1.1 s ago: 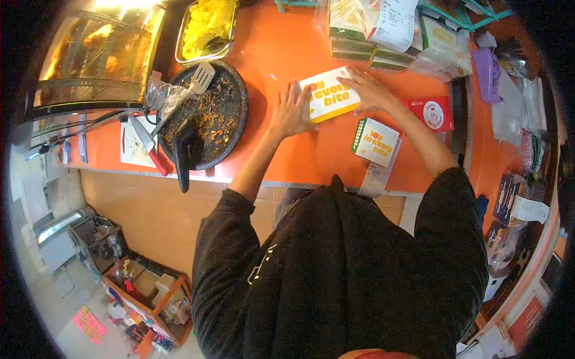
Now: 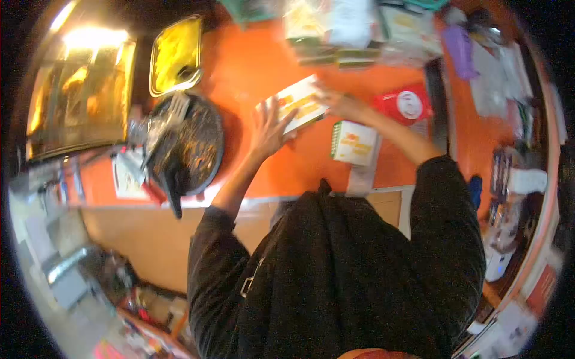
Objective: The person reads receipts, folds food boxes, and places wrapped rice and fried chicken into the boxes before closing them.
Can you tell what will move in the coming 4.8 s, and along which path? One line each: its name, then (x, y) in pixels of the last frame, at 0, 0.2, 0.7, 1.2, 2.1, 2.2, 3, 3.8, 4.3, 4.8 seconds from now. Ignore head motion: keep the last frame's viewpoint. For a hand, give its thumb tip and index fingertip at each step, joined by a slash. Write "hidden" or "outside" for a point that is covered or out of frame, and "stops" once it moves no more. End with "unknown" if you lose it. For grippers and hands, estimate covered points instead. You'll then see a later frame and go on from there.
large white and yellow food box: (297, 104) (297, 103) (304, 102) (299, 101) (294, 102) (294, 102) (316, 96) (312, 96) stops
left hand: (295, 132)/(299, 111) (289, 136)/(299, 113) (300, 133)/(301, 108) (288, 120)/(262, 114) (287, 133)/(282, 107) (290, 134)/(288, 111) (310, 121)/(319, 104) (307, 121)/(312, 104) stops
right hand: (326, 112)/(311, 95) (327, 116)/(313, 98) (483, 65)/(484, 69) (451, 60)/(446, 64) (323, 103)/(309, 90) (324, 105)/(310, 91) (475, 64)/(474, 67) (365, 110)/(365, 114) (318, 113)/(324, 118) (323, 116)/(333, 111)

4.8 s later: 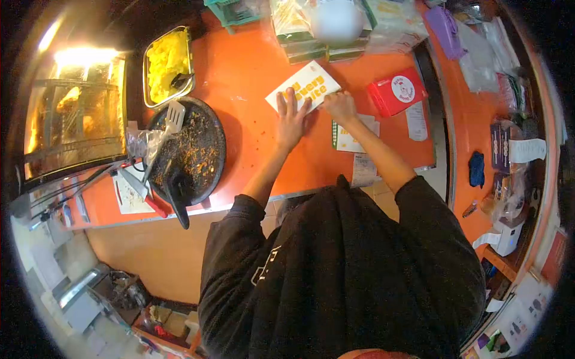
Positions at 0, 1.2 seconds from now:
large white and yellow food box: (303, 91) (329, 88)
small white and green food box: (352, 134) (308, 90)
long white paper receipt: (365, 162) (345, 134)
left hand: (305, 116)/(309, 100) (304, 97)/(290, 85)
right hand: (320, 108)/(329, 102) (349, 114)/(358, 98)

